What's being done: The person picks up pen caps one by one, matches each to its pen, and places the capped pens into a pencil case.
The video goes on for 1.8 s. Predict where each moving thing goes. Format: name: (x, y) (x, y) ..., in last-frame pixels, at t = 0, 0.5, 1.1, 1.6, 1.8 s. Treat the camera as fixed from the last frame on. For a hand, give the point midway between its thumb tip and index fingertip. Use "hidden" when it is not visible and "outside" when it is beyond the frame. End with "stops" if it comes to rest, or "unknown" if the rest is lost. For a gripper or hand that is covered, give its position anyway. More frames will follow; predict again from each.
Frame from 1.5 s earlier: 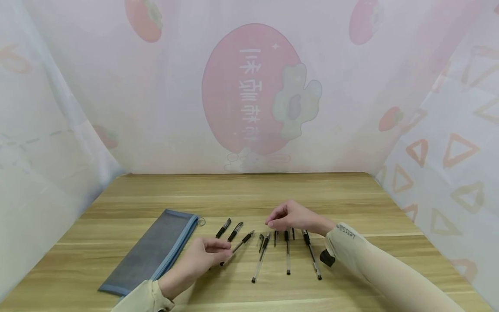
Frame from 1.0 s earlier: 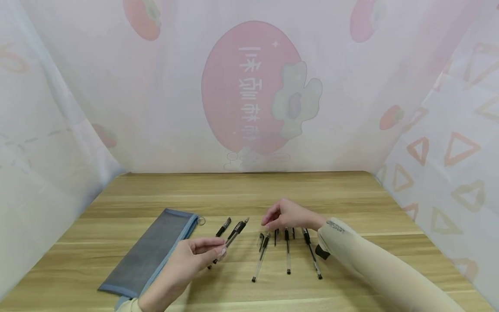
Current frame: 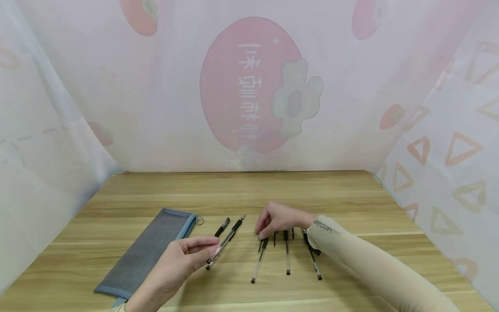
clear pen cap with black clip: (260, 243) (259, 243) (253, 238) (254, 233) (254, 222)
right hand: (252, 235) (252, 236) (251, 234) (250, 230) (252, 221)

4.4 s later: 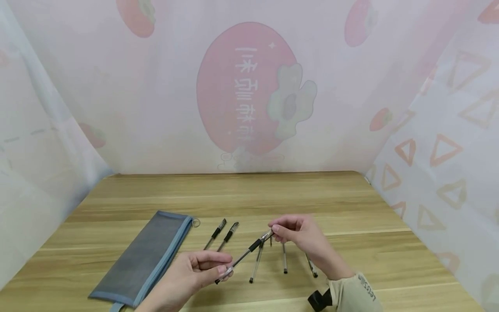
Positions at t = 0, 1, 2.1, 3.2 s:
clear pen with black grip: (242, 257) (234, 239) stops
left hand: (223, 260) (206, 237) stops

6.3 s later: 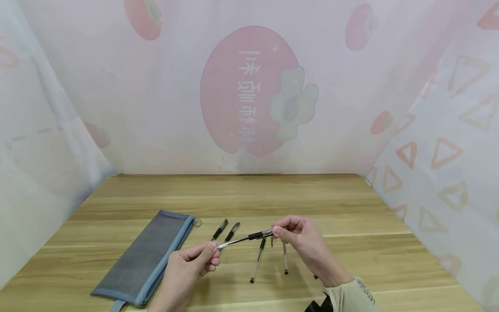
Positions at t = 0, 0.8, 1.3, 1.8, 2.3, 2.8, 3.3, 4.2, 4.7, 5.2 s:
clear pen with black grip: (242, 240) (252, 242) (246, 238) (249, 239) (248, 240) (246, 243) (245, 244) (244, 244) (247, 244) (248, 242)
clear pen cap with black clip: (267, 233) (270, 225) (258, 220) (257, 223) stops
left hand: (211, 242) (231, 257) (232, 258) (236, 260) (235, 259) (233, 263) (232, 264) (229, 264) (231, 260) (232, 246)
right hand: (265, 229) (268, 216) (254, 213) (253, 216) (252, 218) (251, 221) (250, 221) (251, 221) (253, 217) (270, 209)

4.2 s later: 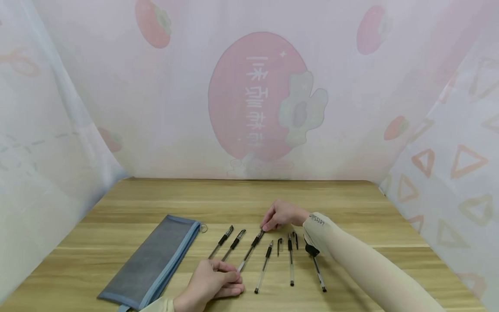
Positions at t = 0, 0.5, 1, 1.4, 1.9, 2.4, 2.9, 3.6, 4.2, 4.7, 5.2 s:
clear pen with black grip: (264, 266) (264, 266) (264, 266) (264, 266) (264, 266) (264, 266) (266, 263) (264, 258) (252, 252) stops
left hand: (234, 271) (235, 268) (237, 254) (245, 261) (253, 271) (259, 269) (254, 272) (248, 269) (240, 259) (234, 257) (234, 258)
right hand: (257, 228) (259, 224) (277, 216) (280, 222) (281, 225) (278, 227) (280, 232) (281, 232) (278, 234) (273, 239) (273, 241)

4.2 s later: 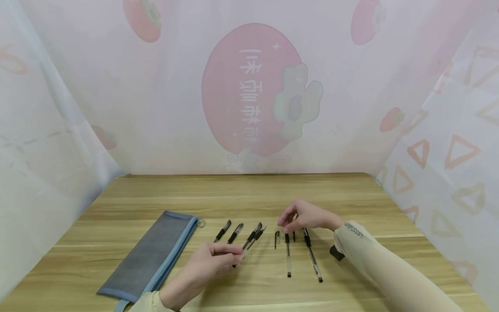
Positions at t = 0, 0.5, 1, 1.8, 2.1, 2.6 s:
clear pen cap with black clip: (276, 239) (276, 239) (276, 239) (269, 237) (267, 235) (268, 223)
left hand: (237, 253) (231, 252) (230, 252) (228, 250) stops
right hand: (275, 228) (270, 233) (270, 234) (266, 235) (264, 233) (266, 222)

